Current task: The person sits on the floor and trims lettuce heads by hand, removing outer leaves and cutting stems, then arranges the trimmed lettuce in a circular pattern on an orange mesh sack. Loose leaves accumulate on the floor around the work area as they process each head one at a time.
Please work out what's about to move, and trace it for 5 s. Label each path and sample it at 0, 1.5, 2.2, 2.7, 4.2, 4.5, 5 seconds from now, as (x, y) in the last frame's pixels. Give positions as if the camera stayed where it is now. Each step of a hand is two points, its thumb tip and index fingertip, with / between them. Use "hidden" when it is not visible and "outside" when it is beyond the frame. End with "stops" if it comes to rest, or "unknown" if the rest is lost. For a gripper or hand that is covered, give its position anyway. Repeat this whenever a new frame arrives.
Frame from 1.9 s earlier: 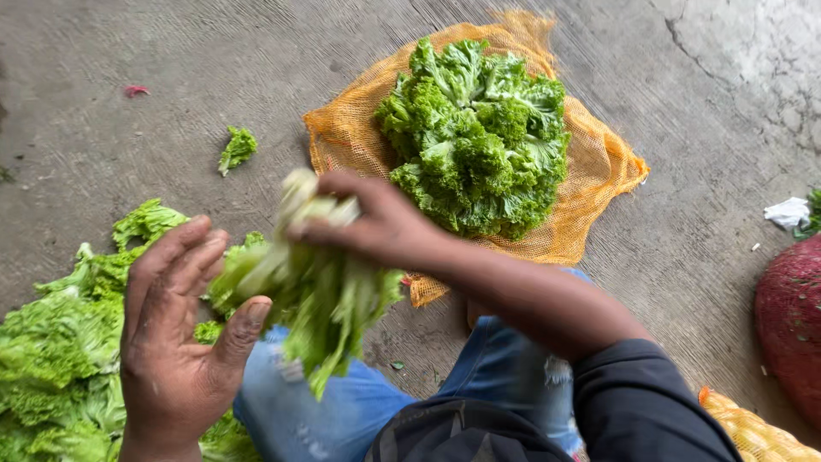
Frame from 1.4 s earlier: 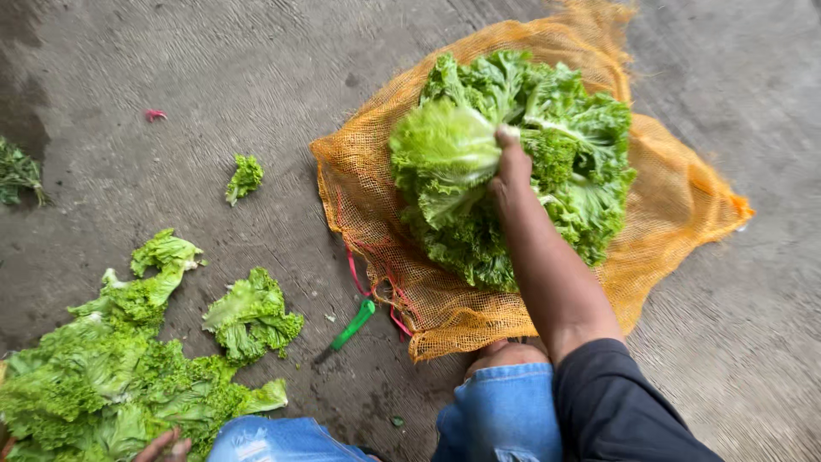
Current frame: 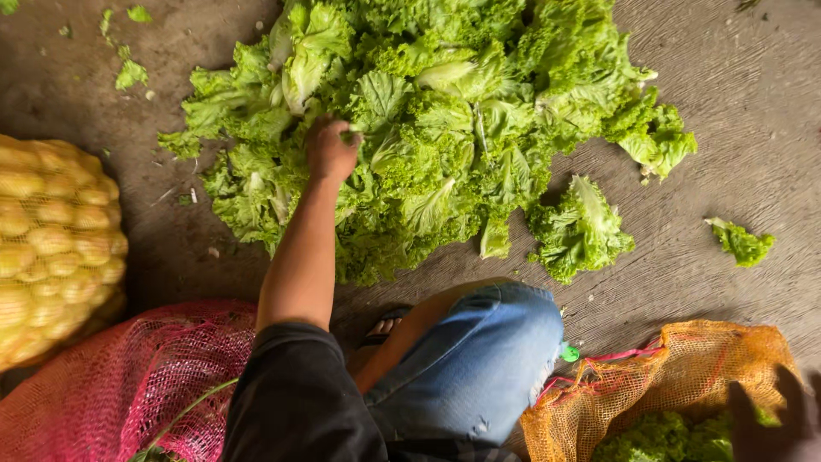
bunch of green lettuce leaves: (349, 131) (569, 296) (581, 246) (593, 291) outside outside outside
small light green lettuce head: hidden hidden hidden (421, 162) hidden (627, 382) outside
left hand: (360, 133)/(349, 130) (337, 157)/(335, 136) (505, 216)/(503, 180) (419, 184)/(401, 122) (616, 197)/(613, 178) (697, 380)/(700, 360) outside

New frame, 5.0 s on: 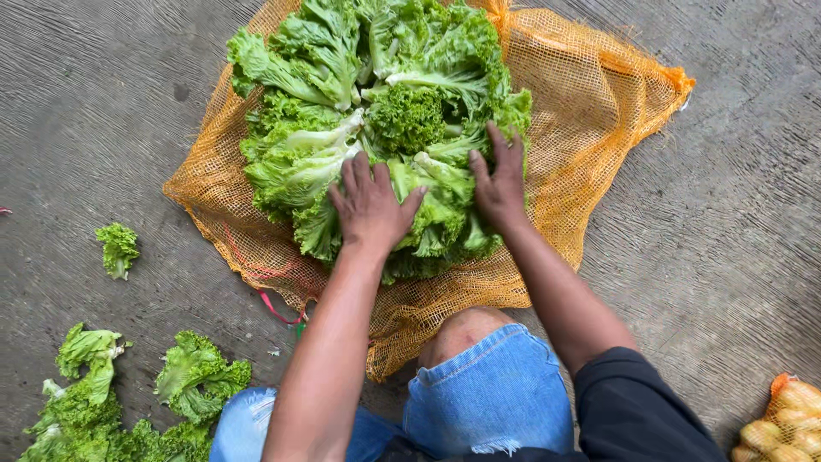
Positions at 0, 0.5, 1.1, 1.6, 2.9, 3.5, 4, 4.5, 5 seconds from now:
small light green lettuce head: (430, 193) (425, 204) (393, 195) stops
bunch of broad lettuce leaves: hidden hidden hidden outside outside outside (133, 416) outside (142, 365)
left hand: (418, 191)/(378, 166) (413, 204)/(387, 186) (184, 359)/(144, 347) outside outside outside outside outside outside
right hand: (474, 156)/(493, 125) (471, 160)/(482, 130) (549, 131)/(560, 104) unknown

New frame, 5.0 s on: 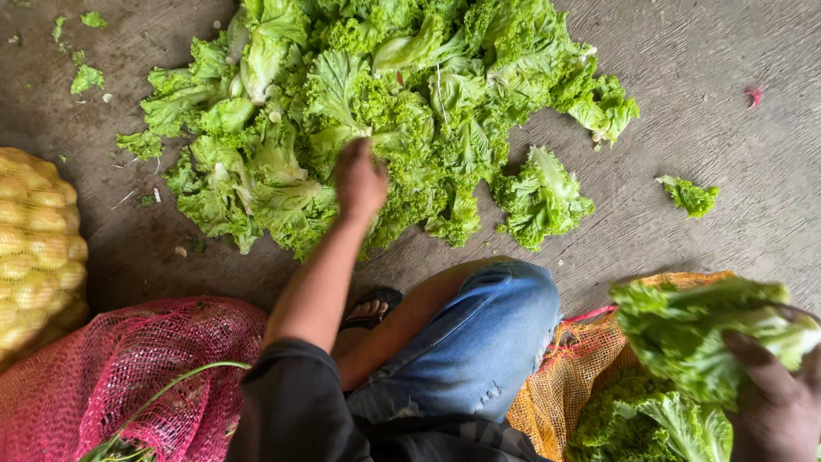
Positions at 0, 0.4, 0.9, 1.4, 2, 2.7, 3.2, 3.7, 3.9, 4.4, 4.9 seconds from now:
bunch of broad lettuce leaves: (706, 334) (663, 341) (617, 332) (705, 451) outside outside outside hidden hidden hidden hidden
pale lettuce piece: (273, 157) (273, 157) hidden hidden hidden hidden hidden hidden (265, 159) (256, 150) (457, 182)
left hand: (386, 162)/(382, 142) (342, 138)/(349, 112) (498, 201)/(524, 180) (646, 339)/(694, 311) (668, 364)/(664, 339) (500, 237)/(512, 222) (511, 238)/(525, 219) (289, 126)/(275, 99) (276, 179)/(257, 149) (264, 180)/(244, 158) (412, 211)/(447, 181)
right hand: (728, 345)/(752, 317) (682, 353)/(737, 305) (635, 360)/(663, 284) (691, 455)/(724, 388) outside outside outside unknown

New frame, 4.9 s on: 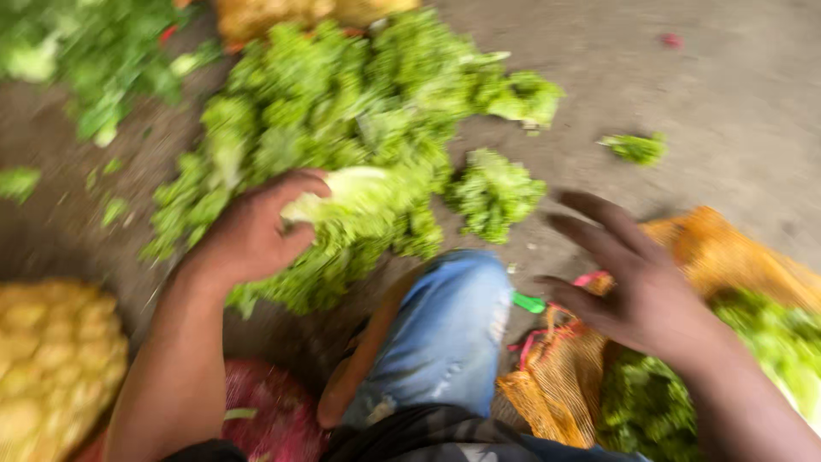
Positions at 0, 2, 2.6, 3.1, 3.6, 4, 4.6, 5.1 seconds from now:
bunch of long-stemmed lettuce leaves: hidden hidden hidden (356, 169) (528, 235) (572, 261) (569, 261) (577, 256)
left hand: (305, 228)/(324, 198) (339, 224)/(330, 205) (332, 199)/(311, 186) (354, 178)/(349, 171) (501, 236)/(498, 198) (335, 232)/(325, 198) (367, 216)/(352, 188) (538, 277)/(536, 221)

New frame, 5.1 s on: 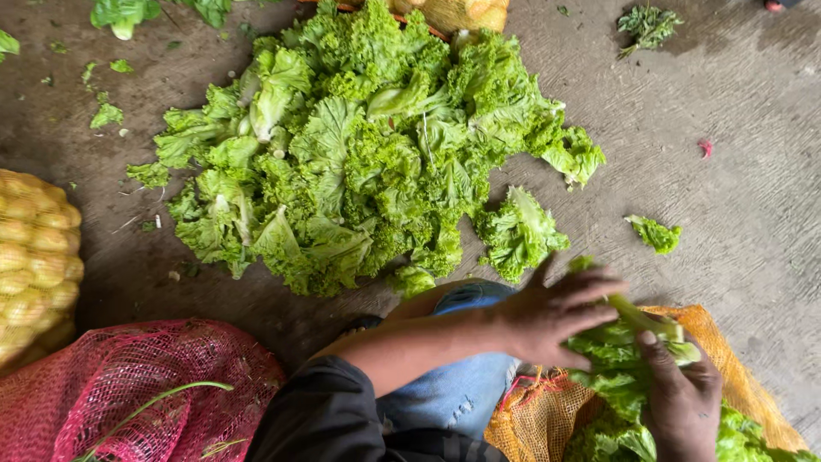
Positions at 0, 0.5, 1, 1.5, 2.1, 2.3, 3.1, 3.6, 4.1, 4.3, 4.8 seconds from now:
bunch of long-stemmed lettuce leaves: (622, 344) (639, 363) (583, 345) (691, 371) (656, 419) (651, 397) (768, 435) outside outside outside outside
left hand: (577, 350)/(597, 300) (397, 200)/(401, 167) (425, 223)/(432, 207) (470, 194)/(475, 180) (388, 134)/(374, 120) (387, 131)/(380, 118) (638, 388)/(683, 387) (631, 401)/(671, 391) (485, 375)/(505, 369) (482, 367)/(499, 357) (455, 341)/(470, 328)
right hand: (654, 338)/(655, 316) (676, 363)/(678, 363) (613, 334)/(615, 298) (734, 414)/(745, 394) (666, 461)/(686, 444) (654, 438)/(679, 420) (646, 411)/(676, 400) outside outside outside outside

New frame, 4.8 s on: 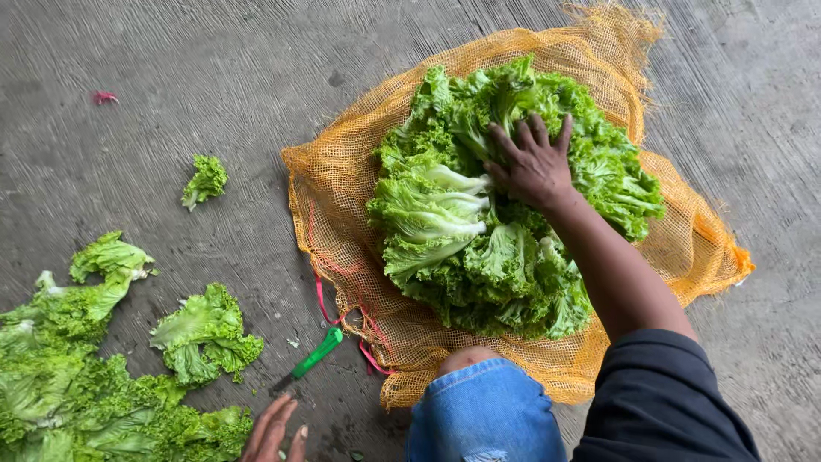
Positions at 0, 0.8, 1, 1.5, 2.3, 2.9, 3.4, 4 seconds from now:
loose lettuce leaf: hidden (484, 130) (483, 142) (514, 203) (385, 357) hidden hidden hidden
frilly lettuce piece: hidden hidden hidden hidden hidden (72, 445) (72, 445) outside
left hand: (301, 427)/(292, 403) (324, 428)/(317, 395) (332, 428)/(325, 394) (336, 424)/(332, 391) (272, 380)/(259, 351) outside (102, 461)/(79, 458) outside
right hand: (487, 164)/(495, 125) (502, 165)/(509, 160) (508, 167)/(515, 164) (517, 180)/(514, 175) (426, 329)/(430, 326) (328, 179)/(325, 164) (185, 397)/(173, 357) (174, 438)/(148, 399)

